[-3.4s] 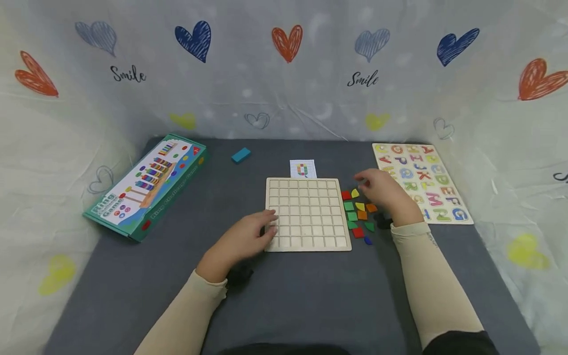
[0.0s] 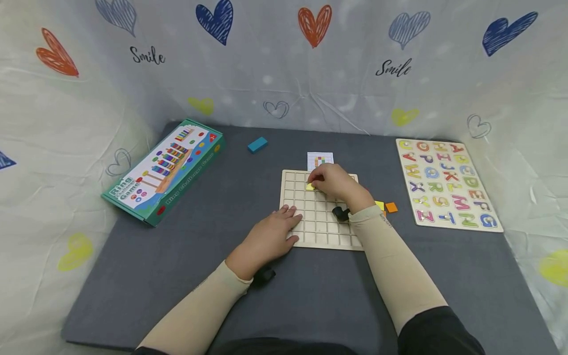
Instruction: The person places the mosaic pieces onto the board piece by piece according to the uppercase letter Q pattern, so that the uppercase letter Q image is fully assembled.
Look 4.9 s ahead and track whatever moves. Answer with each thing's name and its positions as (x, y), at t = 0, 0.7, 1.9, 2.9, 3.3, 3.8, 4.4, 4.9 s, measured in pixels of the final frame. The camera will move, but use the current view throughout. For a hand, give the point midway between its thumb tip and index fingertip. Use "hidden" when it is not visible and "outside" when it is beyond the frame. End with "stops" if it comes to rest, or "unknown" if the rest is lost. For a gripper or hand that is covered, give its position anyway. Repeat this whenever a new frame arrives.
red square mosaic piece: (365, 193) (365, 193) (365, 193) (366, 192) (367, 191) (344, 183) (321, 185) (321, 186)
right hand: (308, 183) (308, 184) (366, 190) (365, 191) (368, 188) (345, 181) (321, 182) (320, 183)

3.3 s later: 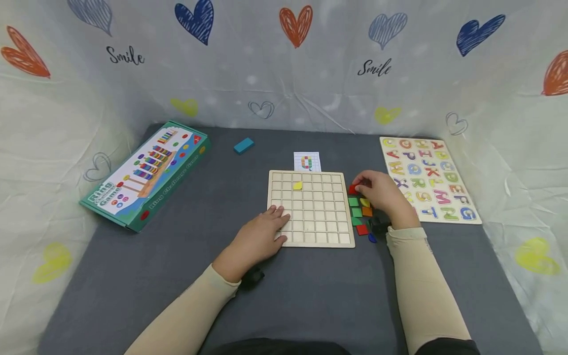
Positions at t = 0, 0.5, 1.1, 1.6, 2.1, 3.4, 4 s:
red square mosaic piece: (352, 189) (330, 182) (308, 184) stops
right hand: (354, 186) (331, 180) (308, 181) (307, 182) (307, 183) (335, 174) (365, 199)

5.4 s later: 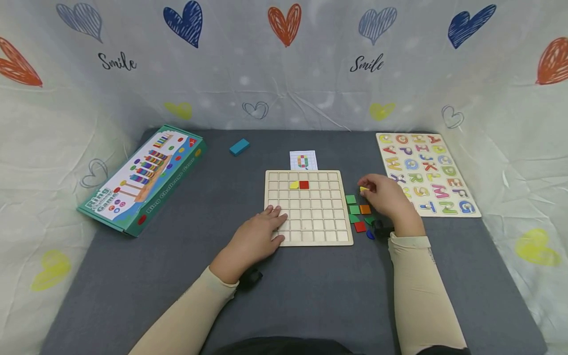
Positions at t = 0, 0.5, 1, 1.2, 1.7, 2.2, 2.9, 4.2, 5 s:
yellow quarter-circle mosaic piece: (364, 190) (352, 178) (318, 180) (314, 182) stops
right hand: (358, 190) (347, 178) (320, 179) (316, 180) (313, 182) (314, 183) (312, 184) (352, 196) (349, 199)

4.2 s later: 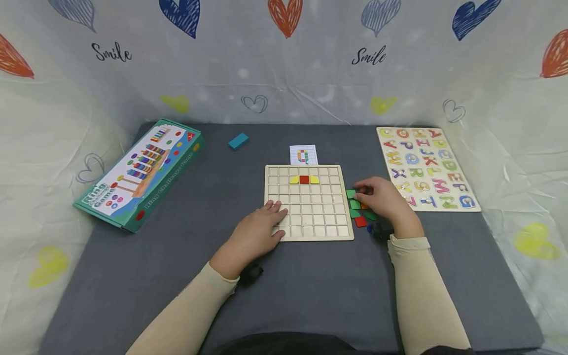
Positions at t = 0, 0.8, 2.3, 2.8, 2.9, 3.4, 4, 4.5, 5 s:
green square mosaic piece: (351, 194) (352, 194) (317, 187) stops
right hand: (353, 191) (350, 194) (317, 183) (316, 185) (315, 185) (317, 186) (345, 182) (354, 201) (353, 205)

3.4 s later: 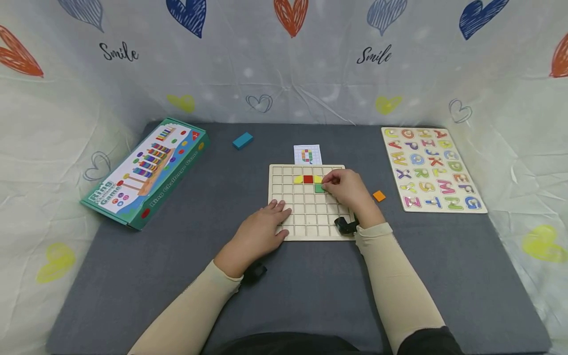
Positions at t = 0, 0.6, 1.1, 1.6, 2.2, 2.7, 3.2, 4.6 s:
green square mosaic piece: (359, 205) (359, 205) (359, 205) (360, 205) (359, 207) (358, 208) (337, 187) (321, 201)
right hand: (321, 185) (349, 182) (358, 201) (358, 205) (359, 207) (358, 206) (339, 186) (320, 200)

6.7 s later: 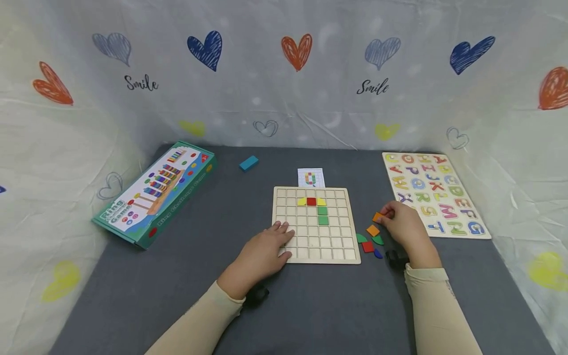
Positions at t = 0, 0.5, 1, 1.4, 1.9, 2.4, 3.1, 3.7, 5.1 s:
orange square mosaic piece: (379, 218) (361, 199) (311, 202) (301, 208) stops
orange square mosaic piece: (373, 231) (373, 231) (373, 231) (373, 231) (373, 231) (373, 231) (373, 231) (372, 229) (315, 209)
right hand: (379, 218) (363, 199) (313, 199) (301, 205) (301, 207) (301, 209) (359, 205) (372, 231) (316, 207)

